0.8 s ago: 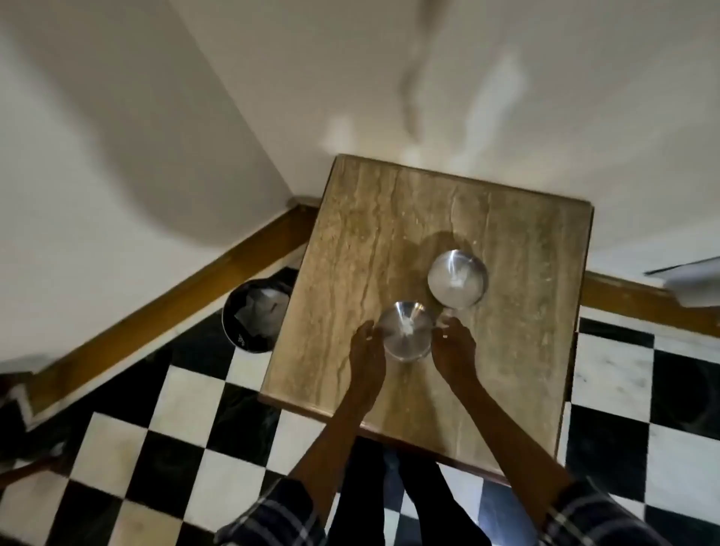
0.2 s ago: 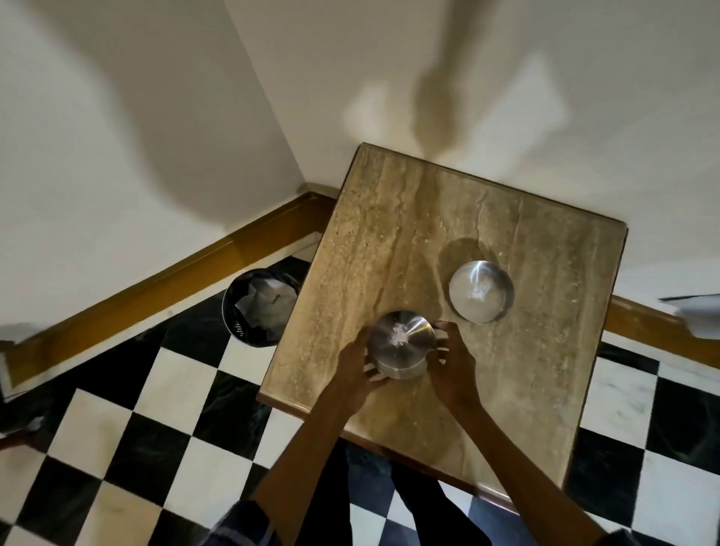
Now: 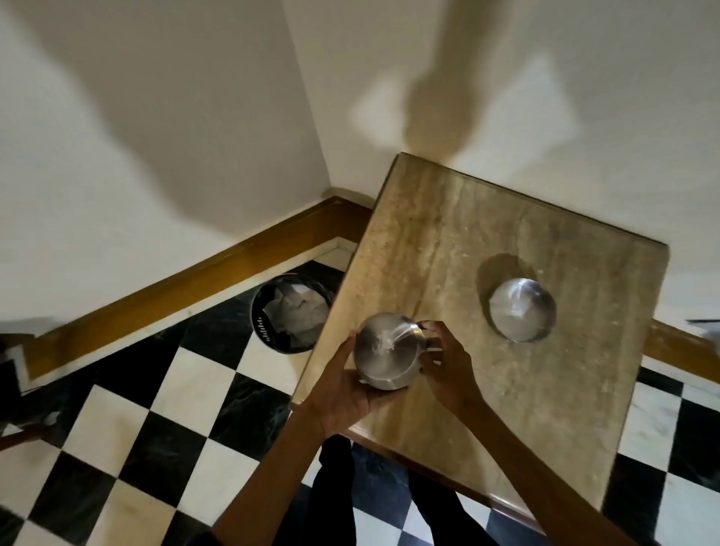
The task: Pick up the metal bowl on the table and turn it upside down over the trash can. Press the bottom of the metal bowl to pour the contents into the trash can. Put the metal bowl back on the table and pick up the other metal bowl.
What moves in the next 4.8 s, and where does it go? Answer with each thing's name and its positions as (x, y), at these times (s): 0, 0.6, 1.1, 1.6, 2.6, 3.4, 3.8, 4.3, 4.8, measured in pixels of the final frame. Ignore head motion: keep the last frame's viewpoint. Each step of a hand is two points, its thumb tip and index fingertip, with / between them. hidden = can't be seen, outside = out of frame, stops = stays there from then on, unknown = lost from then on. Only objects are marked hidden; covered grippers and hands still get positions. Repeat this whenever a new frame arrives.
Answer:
steel bowl with handle: (388, 351) (276, 294) (283, 302) (276, 303) (269, 310) (277, 287) (384, 264) (477, 240) (475, 240)
left hand: (362, 337)/(388, 362) (256, 299)/(264, 293) (287, 326)/(263, 278) (284, 325)/(260, 280) (271, 318)/(249, 281) (243, 275)/(269, 271) (347, 253)/(357, 251) (459, 216)/(463, 226) (450, 247)/(450, 251)
right hand: (421, 348)/(418, 328) (286, 271)/(288, 278) (275, 284)/(287, 274) (243, 345)/(256, 297) (235, 343)/(253, 295) (298, 274)/(292, 268) (413, 257)/(412, 248) (511, 243)/(501, 239) (547, 265)/(543, 257)

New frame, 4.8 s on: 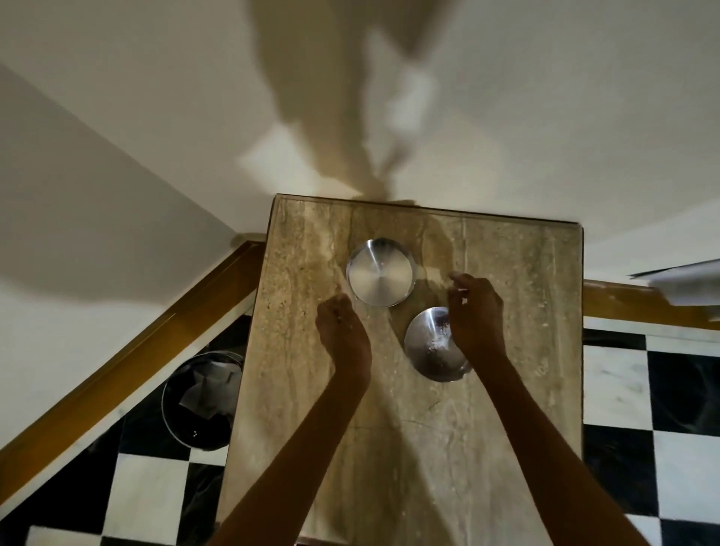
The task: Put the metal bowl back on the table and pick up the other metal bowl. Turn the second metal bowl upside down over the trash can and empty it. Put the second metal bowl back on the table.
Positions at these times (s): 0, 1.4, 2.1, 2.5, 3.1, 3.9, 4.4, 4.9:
steel bowl with handle: (436, 343) (174, 401) (196, 403) (178, 413) (189, 409) (189, 410) (180, 406) (227, 394)
left hand: (345, 298)/(349, 300) (115, 408)/(171, 399) (199, 441)/(156, 390) (170, 444)/(142, 399) (188, 443)/(146, 397) (180, 445)/(143, 401) (150, 439)/(152, 403) (156, 399)/(180, 397)
right hand: (454, 290)/(451, 279) (160, 391)/(155, 402) (152, 410)/(178, 379) (131, 492)/(139, 420) (138, 496)/(144, 424) (143, 498)/(145, 425) (152, 430)/(163, 390) (242, 399)/(241, 372)

